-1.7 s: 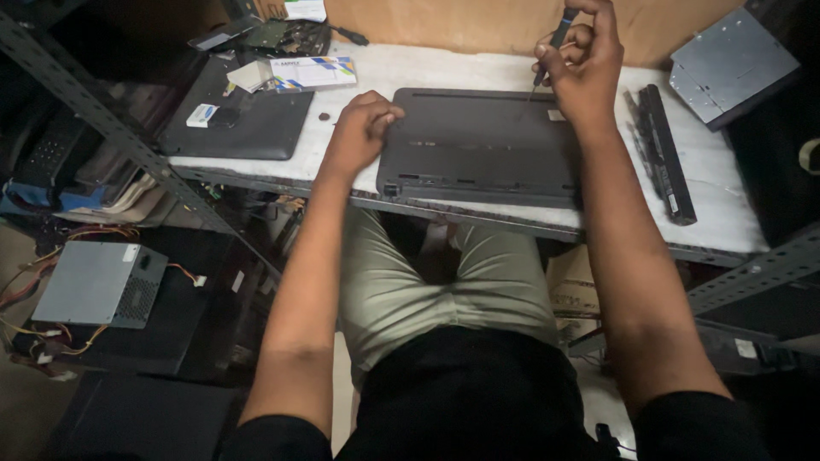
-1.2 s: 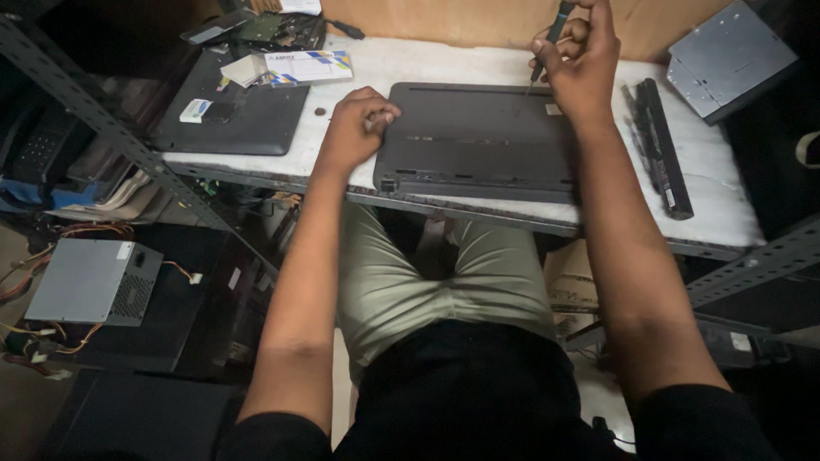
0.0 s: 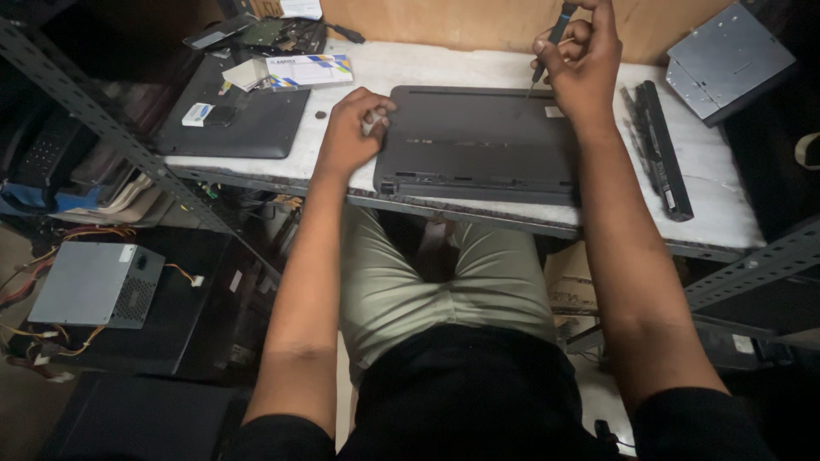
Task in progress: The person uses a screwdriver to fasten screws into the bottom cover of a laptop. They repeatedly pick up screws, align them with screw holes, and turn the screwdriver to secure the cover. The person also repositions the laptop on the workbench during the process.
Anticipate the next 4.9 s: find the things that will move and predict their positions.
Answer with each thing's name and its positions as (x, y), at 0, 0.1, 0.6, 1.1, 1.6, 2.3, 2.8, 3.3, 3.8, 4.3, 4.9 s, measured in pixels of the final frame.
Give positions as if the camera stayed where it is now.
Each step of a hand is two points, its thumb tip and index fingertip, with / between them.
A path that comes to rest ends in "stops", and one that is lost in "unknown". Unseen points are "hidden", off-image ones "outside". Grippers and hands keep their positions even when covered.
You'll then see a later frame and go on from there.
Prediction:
green-handled precision screwdriver: (551, 44) (550, 44) (404, 48) (404, 59) (399, 64) (392, 69) (395, 66) (395, 74) (399, 70) (385, 75) outside
right hand: (543, 46)/(573, 7) (543, 44)/(573, 4) (395, 58)/outside (393, 67)/(404, 13) (399, 73)/(398, 15) (388, 85)/(388, 18) (390, 72)/(392, 23) (387, 77)/(386, 30) (393, 73)/(389, 32) (380, 83)/(373, 32) (529, 11)/outside

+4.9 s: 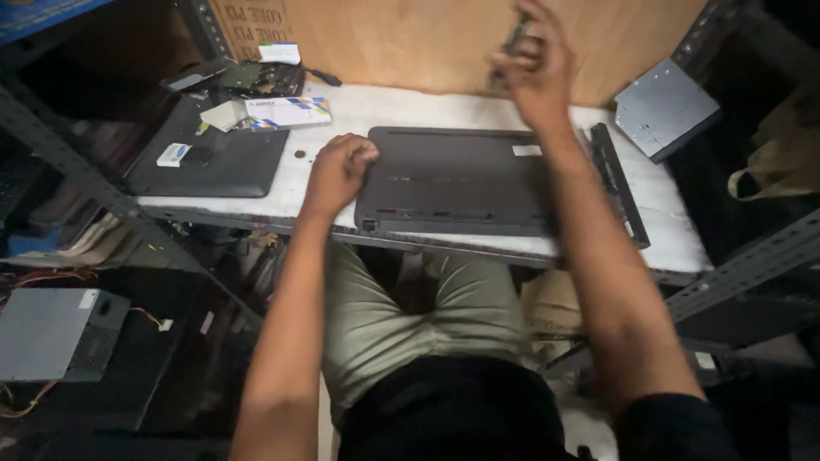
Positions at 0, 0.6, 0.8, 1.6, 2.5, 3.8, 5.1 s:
green-handled precision screwdriver: (509, 49) (554, 87) (550, 87) (546, 89) (545, 91) (500, 103) (495, 101)
left hand: (374, 154)/(372, 152) (463, 150)/(466, 149) (466, 147)/(468, 147) (460, 145)/(464, 147) (463, 148)/(468, 150) (450, 160)/(466, 145) (451, 164)/(464, 148)
right hand: (498, 59)/(521, 16) (553, 75)/(582, 37) (546, 78)/(575, 37) (541, 81)/(570, 38) (539, 84)/(569, 39) (493, 107)/(516, 56) (493, 109)/(512, 54)

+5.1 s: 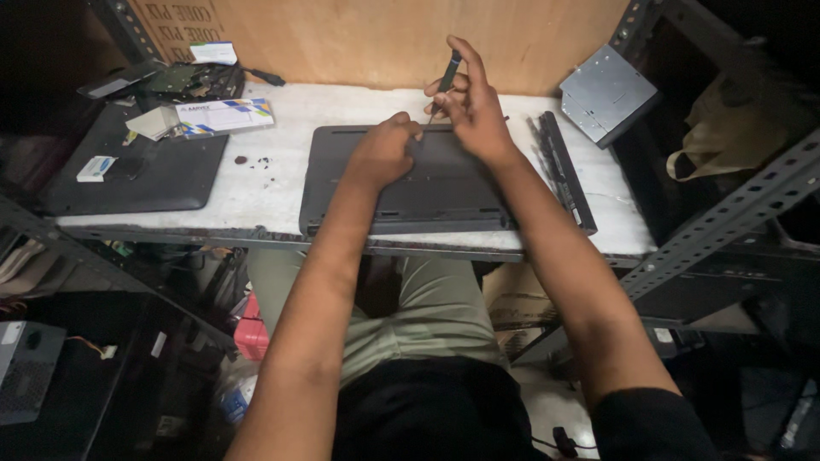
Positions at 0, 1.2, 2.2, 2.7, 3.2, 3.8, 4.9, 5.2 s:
green-handled precision screwdriver: (442, 88) (455, 82) (467, 77) (467, 75) (469, 76) (439, 88) (446, 82) (447, 82)
left hand: (405, 155)/(417, 138) (414, 135)/(414, 134) (406, 144)/(416, 138) (407, 144)/(413, 140) (408, 143)/(414, 138) (398, 144)/(407, 128) (405, 138)/(410, 134) (416, 140)/(412, 134)
right hand: (441, 97)/(454, 39) (454, 82)/(482, 33) (466, 73)/(501, 24) (465, 73)/(499, 25) (467, 73)/(502, 25) (433, 99)/(449, 43) (443, 87)/(466, 31) (443, 86)/(468, 31)

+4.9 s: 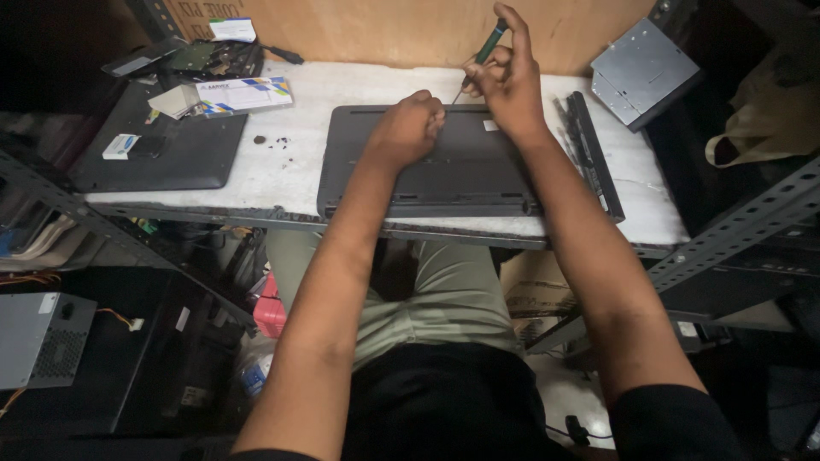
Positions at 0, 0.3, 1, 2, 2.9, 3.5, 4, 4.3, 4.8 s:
right hand: (473, 69)/(502, 8) (473, 68)/(503, 7) (470, 69)/(499, 8) (466, 76)/(486, 18) (461, 80)/(478, 19) (463, 79)/(483, 19) (461, 78)/(481, 21) (466, 76)/(490, 19) (467, 75)/(493, 17)

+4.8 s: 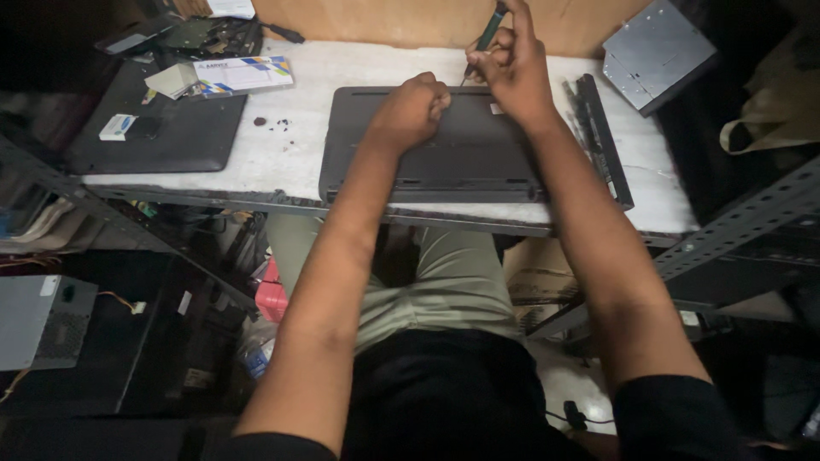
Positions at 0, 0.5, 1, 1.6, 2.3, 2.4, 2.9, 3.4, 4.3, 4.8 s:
green-handled precision screwdriver: (480, 47) (461, 51) (455, 61) (453, 61) (450, 57) (450, 55) (451, 61) (447, 65) (526, 27) (514, 31)
left hand: (435, 109)/(442, 104) (433, 112)/(442, 101) (443, 103)/(444, 97) (450, 90)/(448, 79) (278, 91)/(274, 86) (266, 111)/(265, 108) (282, 124)/(275, 125) (279, 111)/(271, 117) (315, 116)/(317, 105) (428, 135)/(451, 129)
right hand: (473, 56)/outside (466, 66)/(467, 4) (453, 61)/(461, 8) (450, 72)/(452, 11) (450, 60)/(449, 7) (450, 63)/(450, 7) (456, 57)/(454, 10) (449, 69)/(445, 22) (534, 17)/outside (516, 21)/outside

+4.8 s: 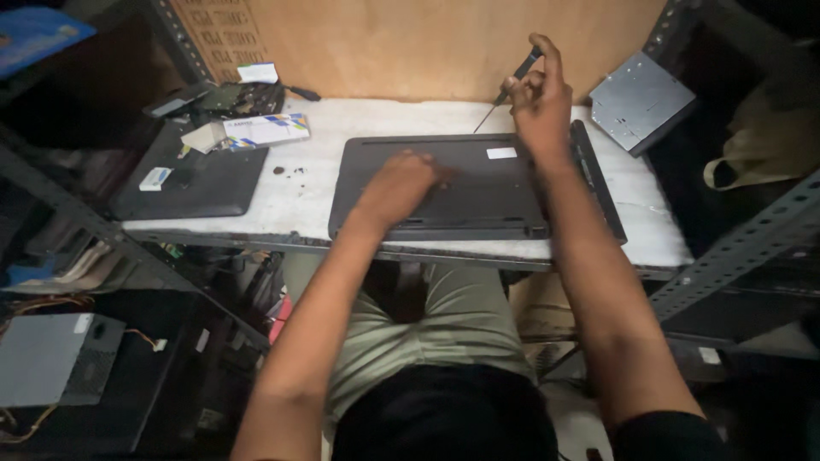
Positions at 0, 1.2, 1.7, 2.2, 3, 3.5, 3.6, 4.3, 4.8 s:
green-handled precision screwdriver: (509, 87) (506, 92) (505, 93) (506, 95) (458, 127) (461, 136) (455, 131) (458, 138) (461, 139)
left hand: (434, 180)/(455, 173) (433, 189)/(445, 180) (442, 187)/(452, 179) (435, 189)/(451, 179) (427, 168)/(437, 162) (445, 162)/(446, 161) (457, 168)/(447, 161) (463, 175)/(451, 163) (462, 176)/(457, 160)
right hand: (510, 79)/(535, 35) (509, 88)/(530, 40) (508, 88)/(531, 39) (508, 88)/(532, 40) (455, 139)/(449, 95) (453, 141)/(449, 103) (453, 143)/(448, 101) (453, 144)/(451, 108) (450, 155)/(449, 113)

